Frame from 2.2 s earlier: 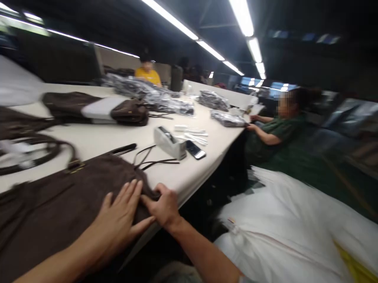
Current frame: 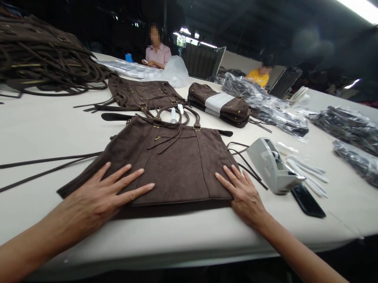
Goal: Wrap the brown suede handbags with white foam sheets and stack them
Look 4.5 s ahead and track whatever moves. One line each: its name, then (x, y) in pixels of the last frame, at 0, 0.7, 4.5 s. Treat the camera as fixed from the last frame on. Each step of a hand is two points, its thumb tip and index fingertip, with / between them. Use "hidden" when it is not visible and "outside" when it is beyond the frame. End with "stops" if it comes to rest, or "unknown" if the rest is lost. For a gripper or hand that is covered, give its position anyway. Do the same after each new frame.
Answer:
brown suede handbag: (171, 169) (168, 170) (155, 166)
left hand: (120, 198)/(149, 190) (108, 186)/(140, 171) (163, 195)/(199, 181)
right hand: (233, 192)/(216, 175) (220, 194)/(219, 176) unknown

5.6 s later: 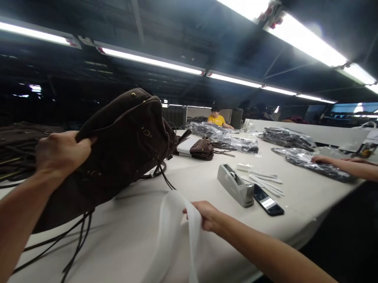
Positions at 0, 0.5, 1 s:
brown suede handbag: (109, 157) (100, 161) (106, 160)
white foam sheet: (174, 216) (181, 171) (170, 220)
left hand: (97, 135)/(85, 141) (87, 136)/(72, 143) (76, 145)/(61, 150)
right hand: (188, 205)/(187, 207) (201, 150)/(204, 142) (188, 234)/(182, 220)

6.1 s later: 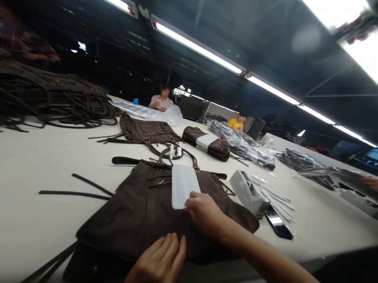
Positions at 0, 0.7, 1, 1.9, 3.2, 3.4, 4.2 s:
white foam sheet: (185, 187) (189, 200) (187, 200) hidden (188, 221) (189, 220) (186, 215)
left hand: (174, 257)/(185, 243) (178, 235)/(183, 236) (201, 199)/(199, 192) unknown
right hand: (190, 209)/(189, 214) (182, 232)/(183, 236) (185, 230)/(181, 230) outside (194, 220)/(190, 224) (189, 213)/(189, 214) (184, 201)/(186, 212)

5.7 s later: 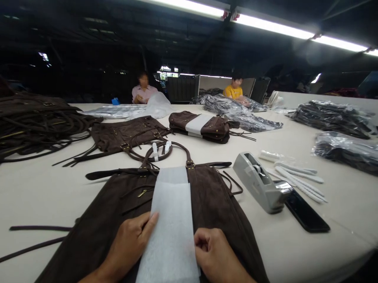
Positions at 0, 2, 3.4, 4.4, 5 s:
white foam sheet: (170, 224) (167, 198) (172, 203) (172, 201) (176, 232)
piece of clear tape: hidden hidden (274, 177) (285, 191) (289, 194)
left hand: (159, 215)/(151, 234) (187, 232)/(182, 209) (184, 213)/(184, 193) (185, 215)/(184, 195) (191, 218)/(185, 195)
right hand: (195, 250)/(193, 258) (173, 191)/(170, 178) (279, 180)/(282, 185) (291, 198)/(291, 205) (294, 201)/(298, 206)

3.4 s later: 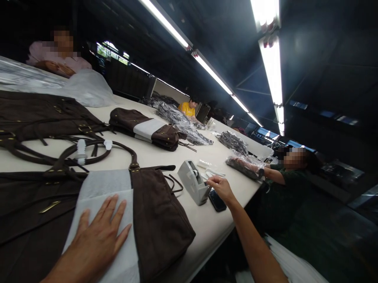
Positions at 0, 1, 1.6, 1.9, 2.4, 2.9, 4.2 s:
white foam sheet: (106, 216) (108, 213) (107, 251) (108, 249) (102, 253) stops
piece of clear tape: (204, 179) (209, 188) (210, 191) (209, 195) (209, 195) (167, 195) (115, 202)
left hand: (123, 224)/(125, 203) (125, 225)/(125, 204) (131, 227)/(125, 204) (131, 227)/(126, 204) (126, 227)/(126, 205) (126, 227)/(126, 205) (103, 241)/(116, 217)
right hand: (207, 181)/(208, 184) (211, 192)/(211, 198) (213, 195)/(214, 198) (209, 197)/(212, 197) (210, 198)/(212, 199) (172, 194)/(172, 195) (112, 201)/(130, 198)

